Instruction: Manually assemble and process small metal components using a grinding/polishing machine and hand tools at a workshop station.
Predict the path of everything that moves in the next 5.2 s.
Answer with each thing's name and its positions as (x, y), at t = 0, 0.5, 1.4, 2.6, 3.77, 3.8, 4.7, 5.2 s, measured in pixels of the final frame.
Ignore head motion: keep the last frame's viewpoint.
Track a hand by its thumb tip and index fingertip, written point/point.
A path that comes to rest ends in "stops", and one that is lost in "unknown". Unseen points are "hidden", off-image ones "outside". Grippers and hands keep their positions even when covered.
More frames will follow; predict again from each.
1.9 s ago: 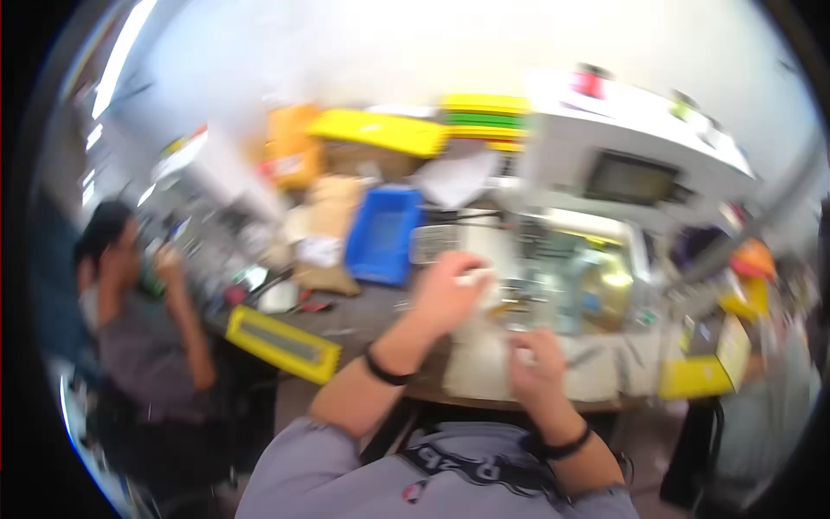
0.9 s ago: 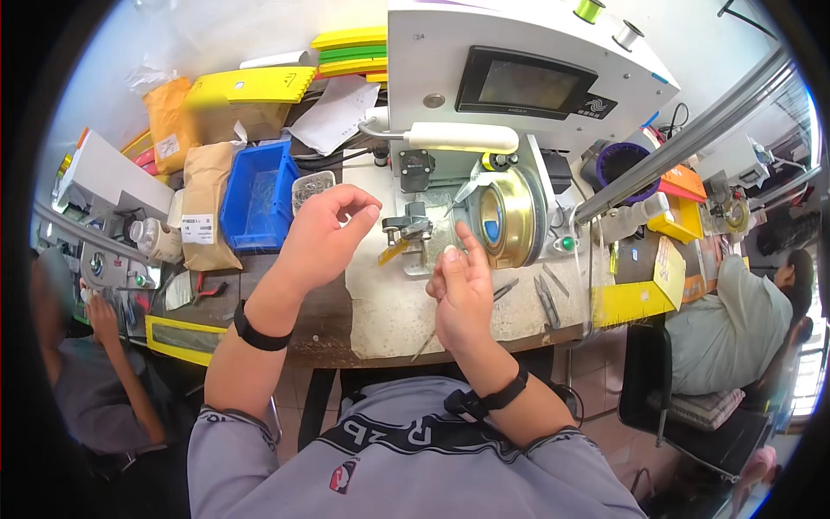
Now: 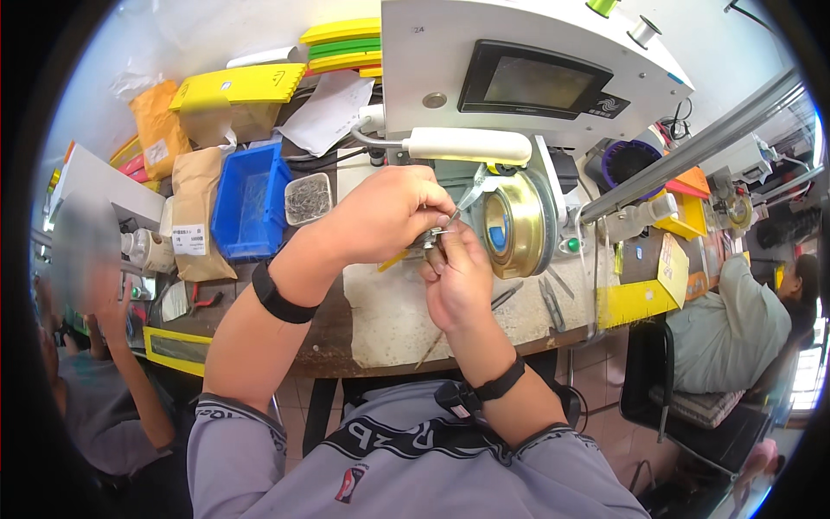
small metal hook: (444, 231) (456, 236) (451, 243) (446, 251) (446, 255) (446, 255) (444, 302) (443, 240)
left hand: (440, 221)/(445, 215) (454, 226)/(453, 221) (441, 212)/(433, 212) (431, 261)/(427, 255) (428, 277)/(439, 264) (428, 277)/(439, 264) (425, 312)/(437, 305) (377, 241)/(385, 237)
right hand: (454, 221)/(442, 221) (452, 221)/(447, 214) (456, 247)/(454, 248) (456, 251)/(441, 251) (458, 252)/(449, 255) (457, 252)/(448, 255) (453, 300)/(444, 297) (449, 243)/(441, 237)

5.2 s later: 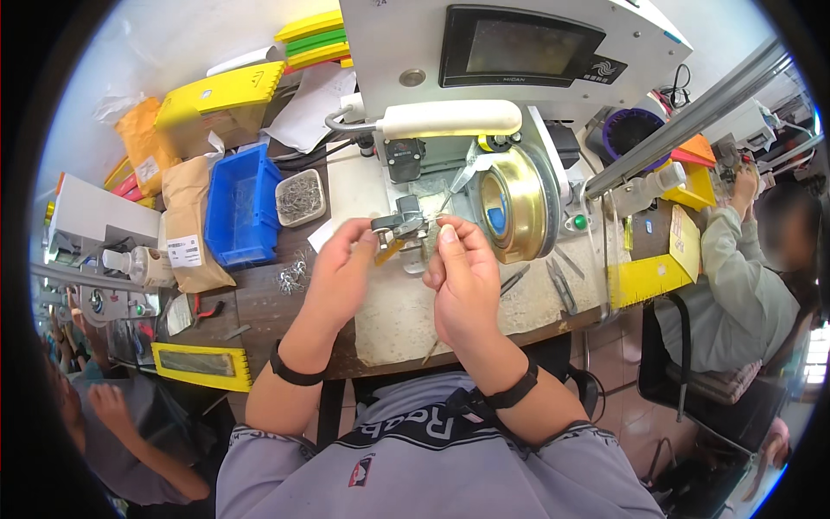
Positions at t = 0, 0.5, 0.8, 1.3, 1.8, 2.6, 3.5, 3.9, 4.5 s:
left hand: (370, 231)/(379, 227) (395, 235)/(400, 253) (394, 233)/(407, 251) (397, 229)/(396, 256) (383, 245)/(381, 241) (364, 237)/(353, 241) (411, 221)/(409, 214) (428, 246)/(435, 242) (437, 299)/(433, 295)
right hand: (444, 227)/(435, 221) (441, 220)/(435, 219) (439, 218)/(434, 220) (435, 214)/(434, 218) (456, 228)/(441, 222) (445, 216)/(437, 221) (445, 224)/(438, 219) (445, 220)/(430, 224) (453, 282)/(441, 286)

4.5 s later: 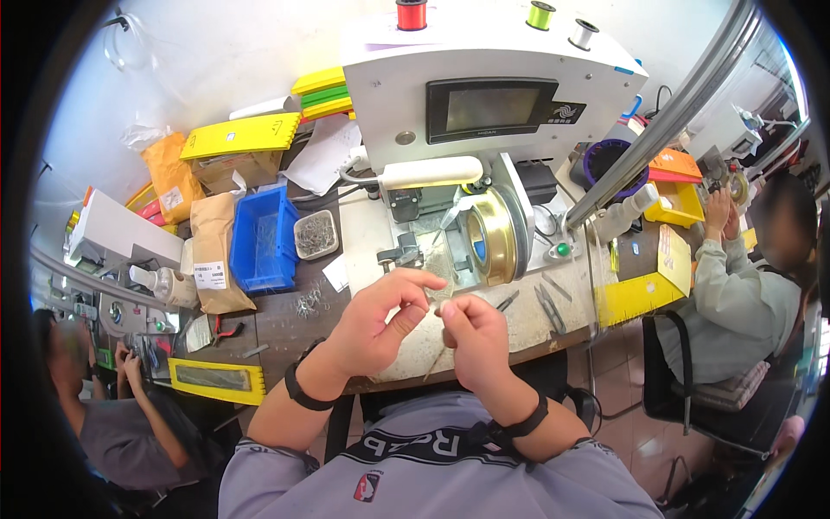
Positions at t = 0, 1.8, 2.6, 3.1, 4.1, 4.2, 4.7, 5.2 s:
thin wooden-handled brush: (433, 365) (433, 365) (433, 365) (433, 365) (433, 365) (433, 365) (433, 365) (446, 341)
left hand: (430, 316)/(427, 313) (416, 339)/(421, 347) (309, 471)/(320, 472) (393, 242)/(392, 237) (437, 298)/(432, 297) (438, 312)/(437, 308) (427, 297)/(432, 291) (430, 302)/(433, 298)
right hand: (446, 304)/(436, 308) (421, 308)/(421, 304) (442, 262)/(436, 274) (444, 246)/(437, 255) (445, 258)/(431, 261) (448, 265)/(436, 270) (480, 323)/(479, 315) (461, 357)/(466, 354)

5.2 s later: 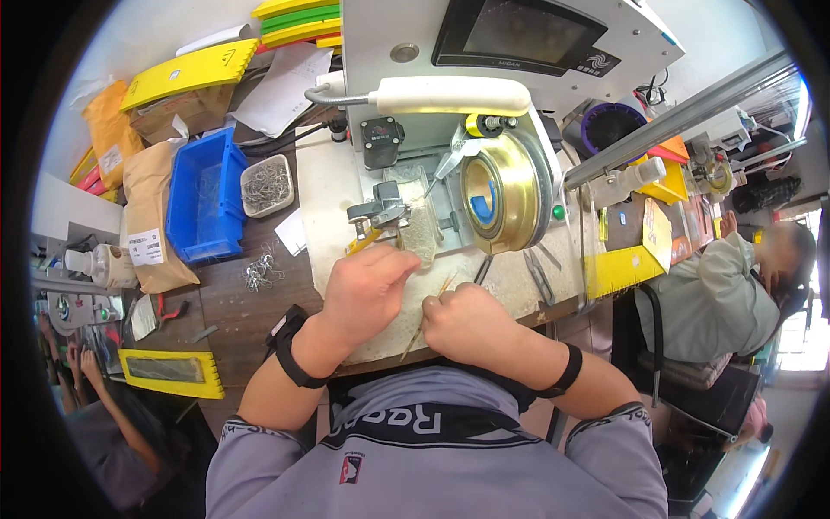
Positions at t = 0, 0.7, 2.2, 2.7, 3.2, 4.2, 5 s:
thin wooden-handled brush: (429, 315) (457, 259) (470, 284) (465, 276) (433, 303) stops
metal thread snips: (538, 278) (538, 278) (538, 278) (538, 278) (538, 274) (563, 275) (560, 277)
left hand: (410, 268)/(414, 263) (389, 275)/(400, 267) (369, 269)/(385, 260) (369, 265)/(383, 257) (373, 254)/(380, 250) (371, 270)/(387, 261) (370, 277)/(369, 279)
right hand: (441, 330)/(447, 326) (450, 261)/(450, 243) (460, 286)/(463, 265) (457, 311)/(455, 284) (538, 289)/(546, 283) (550, 285)/(555, 281) (545, 284)/(551, 282)

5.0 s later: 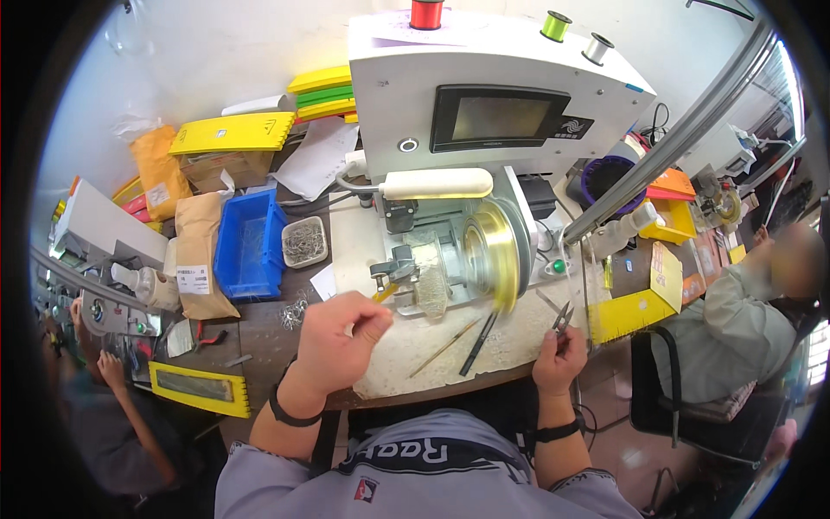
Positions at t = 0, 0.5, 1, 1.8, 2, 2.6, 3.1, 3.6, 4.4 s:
metal thread snips: (562, 324) (564, 324) (564, 323) (563, 324) (564, 325) (562, 323) (544, 322) (534, 334) (567, 342)
left hand: (387, 322)/(386, 324) (357, 265)/(356, 272) (379, 306)/(378, 296) (380, 320)/(382, 290) (381, 321)/(381, 289) (378, 324)/(379, 295) (374, 326)/(378, 297) (370, 323)/(374, 291) (358, 328)/(362, 305)
right hand: (550, 332)/(556, 330) (550, 331)/(555, 331) (552, 330)/(556, 330) (551, 328)/(556, 328) (552, 329)/(556, 329) (548, 331)/(554, 331) (535, 335)/(541, 324) (532, 335)/(541, 322) (528, 333)/(533, 323)

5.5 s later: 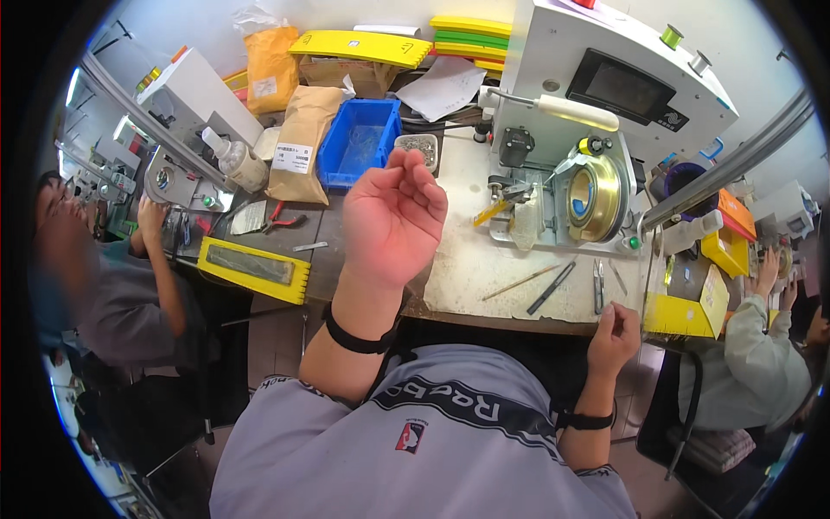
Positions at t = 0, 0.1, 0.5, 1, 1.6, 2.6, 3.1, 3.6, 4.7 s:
left hand: (398, 172)/(398, 154) (391, 169)/(386, 151) (466, 203)/(485, 190) (528, 270)/(535, 271) (603, 292)/(607, 294) (505, 251)/(527, 253) (501, 341)/(505, 332) (567, 402)/(583, 370) (542, 399)/(561, 384)
right hand: (608, 308)/(609, 306) (590, 313)/(592, 313) (448, 356)/(437, 316) (414, 343)/(399, 317) (433, 359)/(412, 343) (433, 373)/(414, 347) (525, 308)/(519, 293) (591, 248)/(591, 234) (676, 254)/(625, 257)

